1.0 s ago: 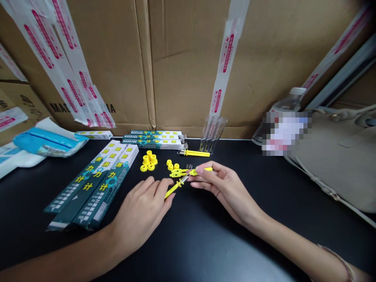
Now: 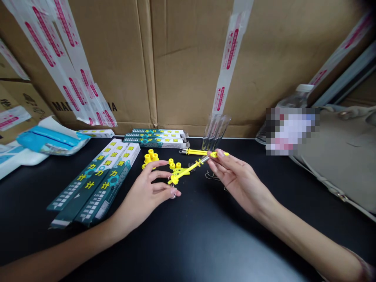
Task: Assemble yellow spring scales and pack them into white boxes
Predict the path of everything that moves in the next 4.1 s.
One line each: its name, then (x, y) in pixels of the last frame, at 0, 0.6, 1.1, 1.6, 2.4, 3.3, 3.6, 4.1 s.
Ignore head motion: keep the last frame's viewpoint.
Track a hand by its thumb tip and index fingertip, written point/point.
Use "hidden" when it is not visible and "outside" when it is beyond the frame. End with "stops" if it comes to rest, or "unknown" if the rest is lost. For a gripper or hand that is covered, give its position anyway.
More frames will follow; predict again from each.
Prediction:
yellow spring scale rod with spring and hook: (195, 165) (197, 166) (197, 166) (199, 165) (203, 161) (185, 180) (190, 184) (170, 192)
left hand: (178, 187)/(168, 165) (177, 185)/(174, 170) (182, 190)/(174, 178) (186, 192)/(179, 174) (182, 191)/(179, 178) (175, 186)/(170, 178) (193, 198)/(186, 176) (186, 187)/(193, 178)
right hand: (217, 152)/(214, 151) (221, 149)/(220, 149) (222, 149)/(221, 149) (219, 150)/(218, 150) (221, 149)/(221, 149) (204, 164)/(205, 166) (191, 182)/(191, 181) (190, 183)/(197, 174)

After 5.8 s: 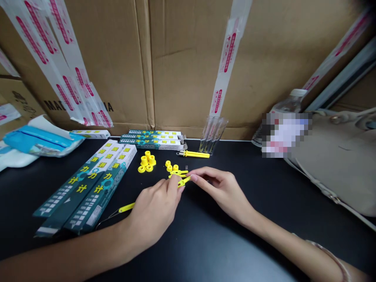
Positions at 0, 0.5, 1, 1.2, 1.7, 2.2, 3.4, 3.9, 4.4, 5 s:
yellow spring scale rod with spring and hook: (159, 195) (159, 195) (163, 196) (169, 195) (173, 190) (174, 190) (207, 215) (205, 214) (204, 206) (198, 204)
clear plastic tube: (204, 135) (204, 135) (204, 135) (204, 135) (204, 135) hidden (155, 157) (157, 154) (157, 155) (159, 157)
left hand: (178, 187)/(178, 188) (180, 190)/(179, 190) (180, 195)/(181, 184) (185, 195)/(180, 183) (202, 137)/(197, 125) unknown
right hand: (192, 176)/(187, 176) (186, 186)/(183, 186) (181, 195)/(178, 193) (183, 188)/(181, 187) (190, 179)/(193, 181) (192, 179)/(194, 182) (181, 194)/(188, 199) (177, 195)/(184, 200) (180, 193)/(178, 187) (185, 196)/(184, 171)

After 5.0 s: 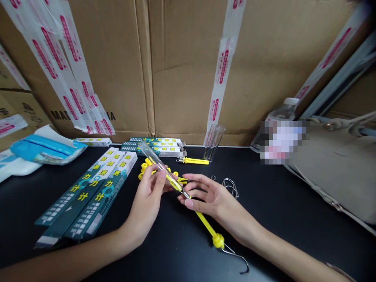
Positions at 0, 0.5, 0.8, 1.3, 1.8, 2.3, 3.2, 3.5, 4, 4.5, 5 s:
yellow spring scale rod with spring and hook: (197, 211) (194, 210) (194, 209) (195, 205) (190, 201) (189, 203) (187, 202) (187, 203) (188, 202) (187, 202) (187, 197)
clear plastic tube: (159, 164) (159, 165) (157, 164) (156, 164) (160, 168) (163, 167) (167, 167) stops
left hand: (168, 167)/(167, 168) (168, 167)/(167, 169) (166, 166)/(166, 168) (167, 166)/(167, 169) (171, 168)/(169, 170) (172, 170)/(172, 173) (176, 171)/(176, 175) (174, 173)/(176, 175) (174, 172)/(174, 175) (173, 173)/(175, 174) (178, 176)/(175, 174)
right hand: (185, 204)/(184, 178) (183, 199)/(185, 181) (184, 198)/(186, 181) (184, 197)/(187, 181) (184, 202)/(186, 181) (181, 199)/(183, 191) (181, 200)/(183, 191) (181, 199)/(182, 190) (181, 199)/(181, 188) (181, 198)/(183, 188) (182, 197)/(187, 185)

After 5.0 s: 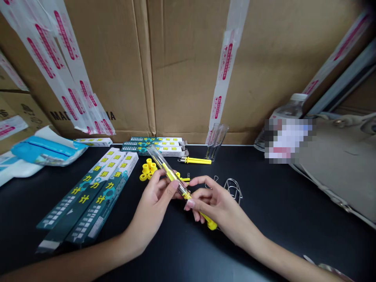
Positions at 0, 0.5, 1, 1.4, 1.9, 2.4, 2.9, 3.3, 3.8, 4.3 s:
yellow spring scale rod with spring and hook: (189, 200) (182, 190) (178, 184) (175, 181) (173, 178) (174, 180) (173, 180) (173, 189) (170, 188) (171, 195)
clear plastic tube: (168, 171) (160, 167) (162, 168) (161, 166) (162, 168) (160, 167) (162, 170) (160, 178) (157, 179) (161, 185)
left hand: (180, 178)/(176, 176) (169, 170)/(167, 168) (176, 176)/(172, 169) (177, 175)/(172, 169) (178, 175)/(172, 168) (176, 175)/(171, 168) (182, 181)/(173, 172) (186, 196)/(173, 182) (187, 197)/(175, 181) (196, 204)/(187, 199)
right hand: (184, 200)/(189, 187) (189, 199)/(187, 174) (188, 196)/(187, 195) (186, 205)/(195, 196) (188, 200)/(192, 189) (189, 197)/(189, 199) (188, 199)/(190, 208) (193, 210)/(199, 220) (188, 209)/(193, 217) (190, 211)/(193, 224)

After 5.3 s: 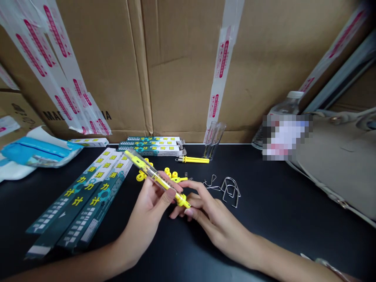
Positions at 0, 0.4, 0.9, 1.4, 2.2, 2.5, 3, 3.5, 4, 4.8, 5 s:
yellow spring scale rod with spring and hook: (162, 183) (163, 177) (181, 176) (175, 174) (170, 179) (174, 184) (183, 194) (184, 194) (172, 181) (162, 179) (166, 181)
clear plastic tube: (154, 177) (160, 173) (181, 176) (175, 171) (168, 170) (172, 175) (184, 183) (187, 184) (174, 170) (163, 171) (167, 174)
yellow end cap: hidden hidden hidden hidden hidden hidden (146, 167) (159, 164) (169, 168) (197, 179) (200, 176)
left hand: (179, 185)/(170, 180) (186, 189)/(179, 180) (188, 197)/(193, 192) (187, 193)/(189, 181) (183, 192)/(186, 179) (186, 197)/(190, 186) (192, 206)/(198, 196) (192, 206)/(198, 200) (178, 196)/(176, 180) (169, 191)/(166, 179) (172, 194)/(168, 184)
right hand: (187, 208)/(177, 187) (185, 208)/(181, 188) (180, 220)/(188, 170) (183, 211)/(186, 176) (197, 192)/(191, 170) (177, 167)/(167, 159) (141, 172)/(135, 170) (152, 173)/(151, 152) (175, 158)/(177, 143) (196, 180)/(193, 167) (199, 176)/(198, 167)

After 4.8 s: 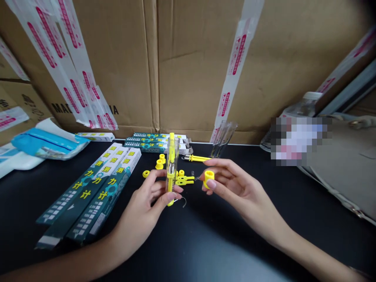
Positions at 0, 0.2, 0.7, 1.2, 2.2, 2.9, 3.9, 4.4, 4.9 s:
yellow spring scale rod with spring and hook: (171, 177) (174, 178) (189, 192) (184, 184) (184, 183) (184, 183) (179, 190) (175, 195) (174, 195)
clear plastic tube: (172, 168) (175, 172) (193, 191) (186, 183) (186, 183) (186, 183) (182, 189) (177, 195) (176, 195)
yellow end cap: (209, 179) (212, 176) (228, 162) (229, 165) (227, 165) (220, 167) (211, 175) (210, 178) (209, 181)
left hand: (178, 189)/(174, 177) (180, 193)/(175, 182) (179, 199)/(184, 190) (174, 194)/(179, 185) (173, 193)/(178, 183) (174, 192)/(179, 183) (174, 194)/(177, 188) (161, 184)/(175, 184) (163, 183)/(163, 199)
right hand: (209, 180)/(204, 167) (211, 176)/(209, 166) (228, 161)/(221, 156) (233, 165)/(226, 158) (231, 165)/(226, 158) (226, 170)/(218, 158) (213, 174)/(205, 170) (211, 176)/(204, 174) (210, 186)/(205, 176)

